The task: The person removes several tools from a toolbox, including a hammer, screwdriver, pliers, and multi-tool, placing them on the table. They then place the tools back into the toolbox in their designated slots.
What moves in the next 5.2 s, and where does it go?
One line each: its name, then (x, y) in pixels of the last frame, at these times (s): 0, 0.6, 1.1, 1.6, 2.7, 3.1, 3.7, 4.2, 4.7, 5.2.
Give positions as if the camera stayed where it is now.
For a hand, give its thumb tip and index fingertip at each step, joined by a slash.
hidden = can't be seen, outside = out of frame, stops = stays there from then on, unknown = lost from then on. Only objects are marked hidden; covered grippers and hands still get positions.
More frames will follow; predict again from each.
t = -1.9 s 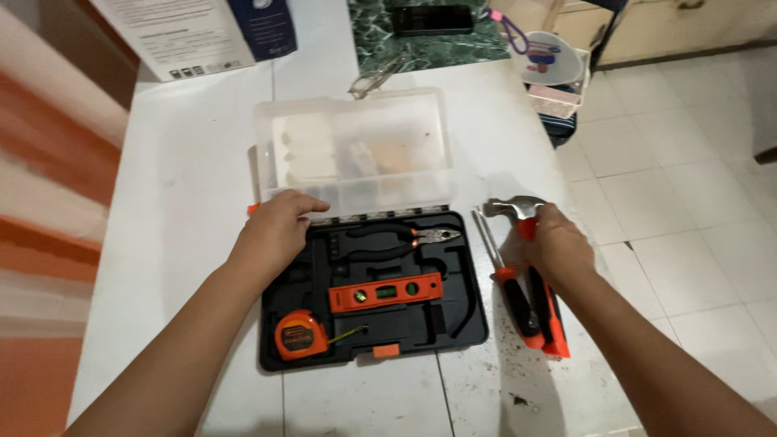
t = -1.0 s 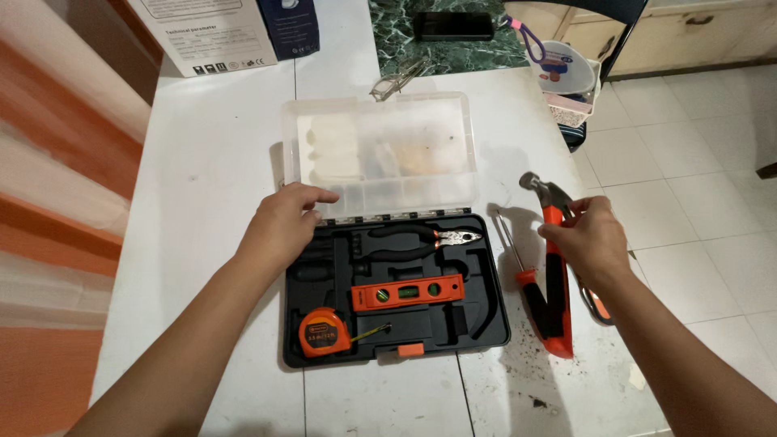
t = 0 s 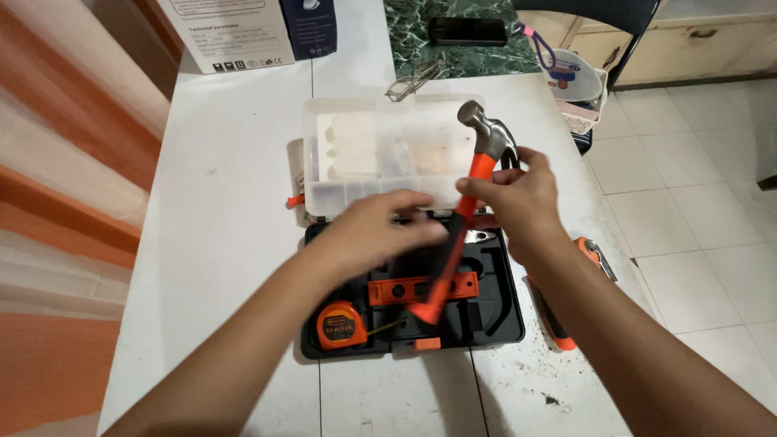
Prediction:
claw hammer with orange and black handle: (465, 209) (406, 204) (394, 210) (381, 205) (403, 281) (397, 283) (395, 283) (394, 287) (398, 282) (401, 274)
orange spirit level: (420, 289) (420, 289) (414, 286) (485, 216) (505, 223) (500, 224) (468, 229) (541, 233) (532, 235) (538, 233)
left hand: (435, 238)/(426, 204) (378, 246)/(387, 227) (365, 251)/(376, 229) (372, 242)/(362, 219) (397, 306)/(402, 278) (387, 310)/(393, 281) (388, 307)/(397, 280) (349, 231)/(355, 226) (315, 309)/(338, 277) (326, 287)/(344, 263)
right hand: (461, 185)/(513, 153) (470, 210)/(471, 206) (449, 286)/(418, 262) (508, 246)/(499, 212) (507, 255)/(516, 220) (503, 256)/(510, 223) (474, 254)/(471, 235) (537, 254)/(555, 240) (531, 265)/(548, 246) (521, 253)/(552, 230)

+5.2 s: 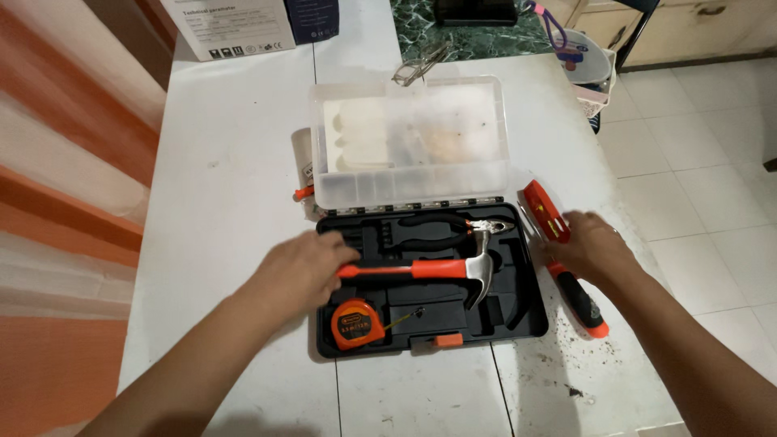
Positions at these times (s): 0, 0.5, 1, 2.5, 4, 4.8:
claw hammer with orange and black handle: (413, 269) (412, 266) (409, 269) (412, 263) (413, 248) (416, 251)
black-handled pliers: (454, 231) (454, 231) (443, 227) (558, 206) stops
left hand: (334, 285)/(352, 259) (328, 274)/(352, 257) (353, 288)/(360, 263) (360, 288)/(364, 262) (368, 256)/(366, 253) (338, 265)/(349, 248)
right hand: (534, 244)/(565, 220) (463, 243)/(453, 222) (467, 253)/(443, 228) (554, 223)/(561, 212) (480, 259)/(485, 246) (485, 273)/(501, 279)

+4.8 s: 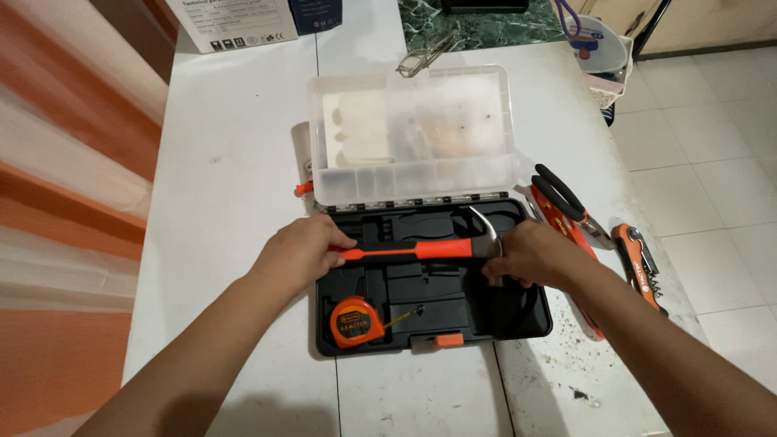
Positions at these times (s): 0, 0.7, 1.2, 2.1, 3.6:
claw hammer with orange and black handle: (418, 250) (416, 254) (410, 257) (410, 272) (412, 265)
left hand: (339, 265)/(350, 247) (371, 278)/(371, 249) (363, 279)/(353, 264) (361, 290)/(368, 260) (361, 278)/(351, 257)
right hand: (487, 272)/(504, 278) (498, 244)/(505, 253) (485, 263)/(497, 262) (482, 283)/(498, 271) (481, 282)/(498, 268)

